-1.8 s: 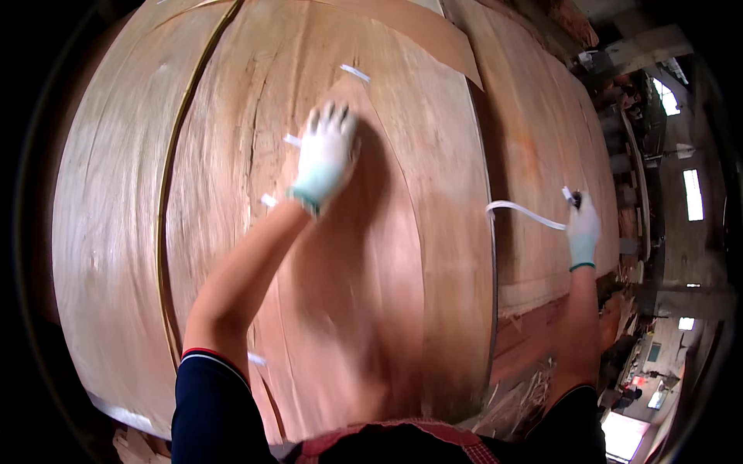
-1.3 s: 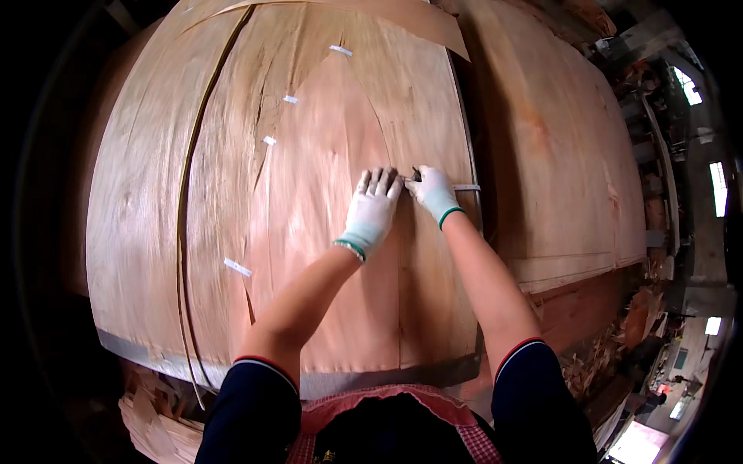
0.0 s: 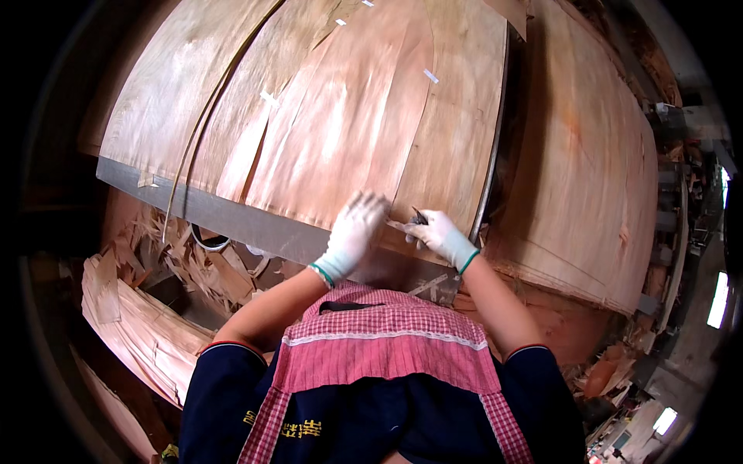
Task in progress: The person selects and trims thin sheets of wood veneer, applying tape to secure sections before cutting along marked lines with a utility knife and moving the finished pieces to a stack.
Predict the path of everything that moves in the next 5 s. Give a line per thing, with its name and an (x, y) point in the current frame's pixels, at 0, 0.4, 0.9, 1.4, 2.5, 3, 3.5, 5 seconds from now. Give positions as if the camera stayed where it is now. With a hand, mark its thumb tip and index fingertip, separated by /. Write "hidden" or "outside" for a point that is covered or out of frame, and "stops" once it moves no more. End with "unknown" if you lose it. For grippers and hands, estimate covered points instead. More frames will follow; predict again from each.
dark utility knife: (419, 217) (432, 177) (402, 189) (302, 190) (280, 115) (277, 113) (333, 58) hidden
white tape strip: (396, 225) (409, 177) (388, 190) (260, 186) (274, 124) (259, 124) (386, 150) hidden
left hand: (376, 226)/(383, 203) (400, 214)/(398, 187) (384, 196)/(388, 187) (218, 166)/(213, 165) (266, 142)/(254, 126) (239, 118)/(233, 107) (259, 129)/(255, 112) (273, 189)/(275, 174)
right hand: (402, 227)/(409, 230) (418, 189)/(421, 190) (397, 193)/(401, 189) (295, 203)/(298, 204) (270, 125)/(274, 108) (267, 121)/(272, 125) (322, 68)/(331, 69) (441, 335)/(435, 333)

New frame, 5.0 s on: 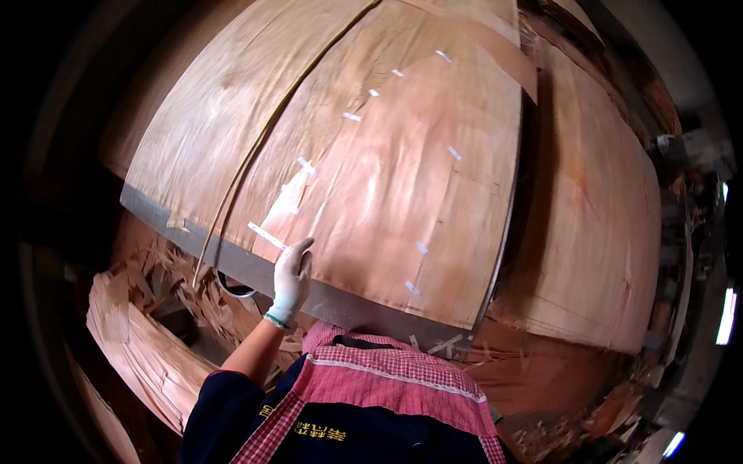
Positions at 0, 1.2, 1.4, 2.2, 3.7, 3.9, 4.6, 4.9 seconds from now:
dark utility knife: hidden (516, 268) (525, 259) (533, 162) (556, 222) (549, 188) (525, 100) (534, 96)
tapered pink veneer piece: (497, 46) (497, 46) (497, 46) (497, 46) (497, 46) (497, 46) (516, 45) (510, 48)
pointed tan veneer offcut: hidden (366, 236) (365, 208) (276, 252) hidden hidden hidden hidden
large pale veneer sheet: (319, 110) (320, 112) (316, 109) (301, 78) (327, 70) stops
left hand: (309, 257)/(312, 243) (295, 266)/(295, 258) (295, 252)/(297, 253) (207, 282)/(189, 268) (454, 160)/(454, 147) (468, 175)/(463, 155) (467, 182)/(464, 161) (472, 183)/(463, 162)
right hand: (452, 387)/(447, 386) (531, 236)/(528, 249) (563, 182)/(558, 190) (586, 52)/(575, 58) (548, 218)/(542, 219) (545, 182)/(542, 187) (527, 97)/(526, 90) (533, 99)/(531, 87)

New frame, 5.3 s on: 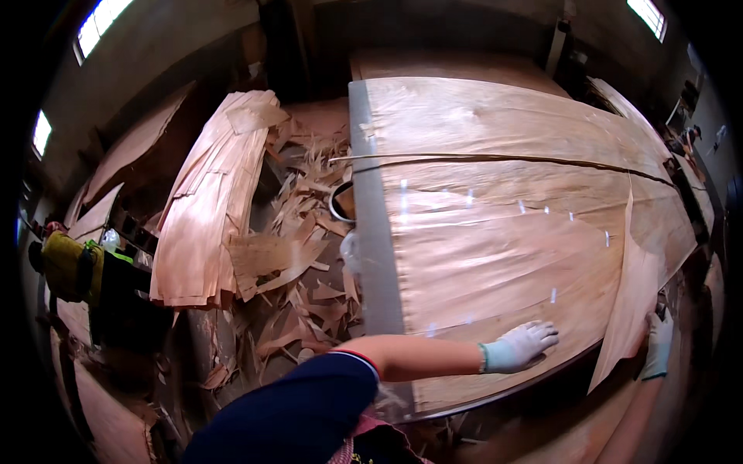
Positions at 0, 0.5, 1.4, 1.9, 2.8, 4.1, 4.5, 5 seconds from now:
dark utility knife: (661, 305) (602, 237) (491, 107) (397, 83) outside (396, 132) (393, 135) (336, 115)
tapered pink veneer piece: (633, 296) (599, 304) (505, 153) (418, 136) (388, 59) (426, 148) (421, 152) (417, 145)
left hand: (543, 358)/(554, 339) (233, 310)/(237, 308) (245, 188)/(247, 191) (305, 63)/(313, 65) (416, 54)/(414, 71) (466, 96)/(472, 99) (462, 97)/(470, 98) (461, 96)/(466, 99)
right hand: (650, 313)/(651, 307) (591, 231)/(588, 238) (500, 62)/(510, 65) (415, 59)/(422, 62) outside (394, 129)/(392, 133) (392, 131)/(390, 136) (337, 111)/(334, 114)

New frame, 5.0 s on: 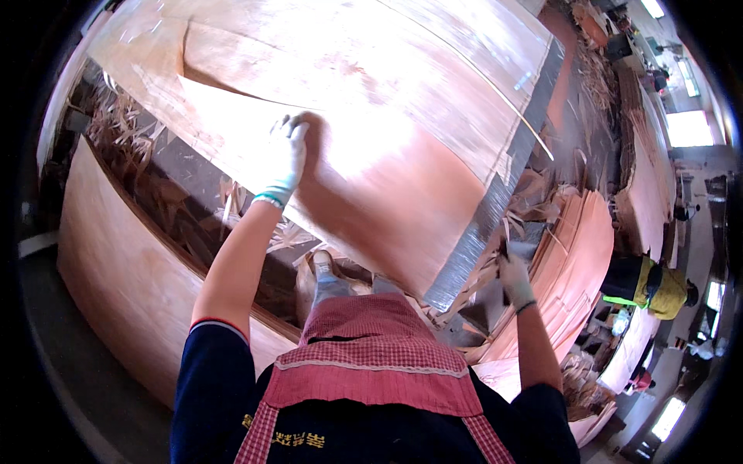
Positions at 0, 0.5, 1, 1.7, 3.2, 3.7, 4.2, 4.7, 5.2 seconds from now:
dark utility knife: (504, 247) (322, 139) (473, 266) (515, 245) hidden (380, 389) (478, 357) (448, 301) (368, 261)
white tape strip: hidden hidden hidden hidden hidden hidden (439, 377) (404, 357) (346, 245)
tapered pink veneer piece: (371, 186) (391, 194) stops
left hand: (299, 138)/(304, 123) (312, 133)/(310, 115) (324, 139)/(313, 114) (319, 147)/(306, 110) (188, 171)/(183, 172) (334, 207)/(345, 190) (427, 346)/(438, 322) (406, 276)/(413, 268) (340, 226)/(350, 233)
right hand: (500, 254)/(498, 258) (320, 150)/(327, 152) (472, 267)/(474, 251) (515, 241)/(515, 225) (378, 325)/(377, 312) (371, 395)/(371, 387) (463, 356)/(463, 348) (434, 294)/(421, 307) (353, 259)/(354, 257)

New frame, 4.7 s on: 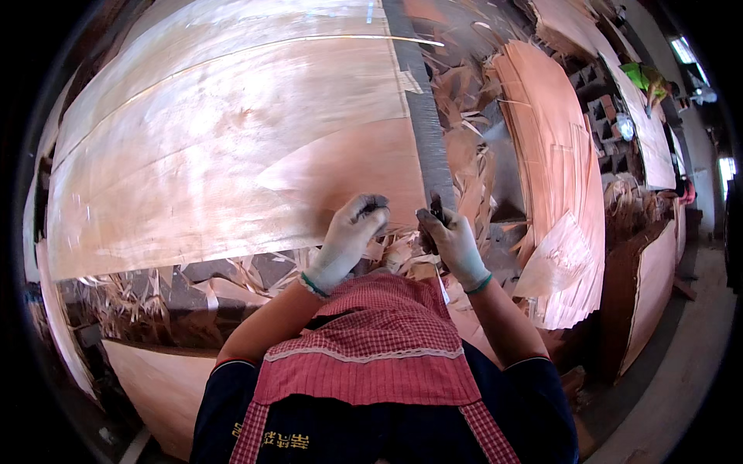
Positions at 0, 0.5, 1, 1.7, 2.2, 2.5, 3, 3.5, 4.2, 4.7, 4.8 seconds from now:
dark utility knife: (437, 210) (358, 231) (310, 233) (290, 211) (359, 218) (389, 240) (442, 260) (408, 250) (409, 250) (428, 245) (409, 248)
white tape strip: (441, 278) (333, 233) (285, 230) (269, 200) (339, 197) (375, 225) (416, 201) (389, 178) (394, 223) (408, 239) (398, 236)
left hand: (388, 217)/(391, 208) (317, 223)/(329, 222) (257, 218)/(272, 217) (256, 172)/(253, 167) (284, 195)/(277, 174) (376, 217)/(378, 212) (400, 162)/(401, 164) (382, 123)/(378, 121) (393, 229)/(392, 202) (395, 237)/(398, 221) (390, 246)/(396, 237)
right hand: (421, 213)/(422, 231) (346, 238)/(348, 237) (298, 239)/(306, 238) (277, 219)/(279, 223) (346, 225)/(350, 219) (381, 243)/(389, 223) (435, 259)/(437, 254) (399, 254)/(398, 255) (399, 251)/(399, 250) (417, 249)/(420, 241) (402, 251)/(405, 239)

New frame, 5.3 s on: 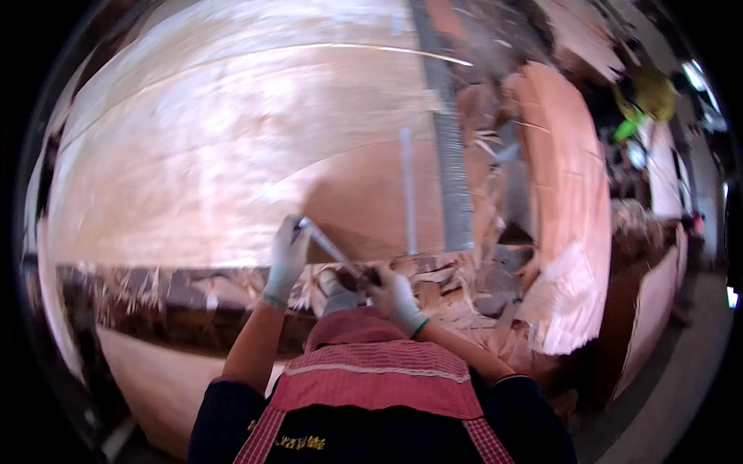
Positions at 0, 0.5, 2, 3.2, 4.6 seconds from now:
dark utility knife: (371, 276) (347, 241) (393, 280) (399, 146) (470, 273)
white tape strip: (329, 246) (322, 210) (352, 259) (375, 151) hidden
left hand: (305, 228)/(305, 224) (307, 168)/(303, 156) (343, 255)/(348, 251) (348, 207)/(340, 187) (348, 238)/(344, 233)
right hand: (362, 281)/(367, 274) (337, 244)/(340, 243) (379, 283)/(383, 293) (388, 158)/(391, 163) (473, 256)/(468, 258)

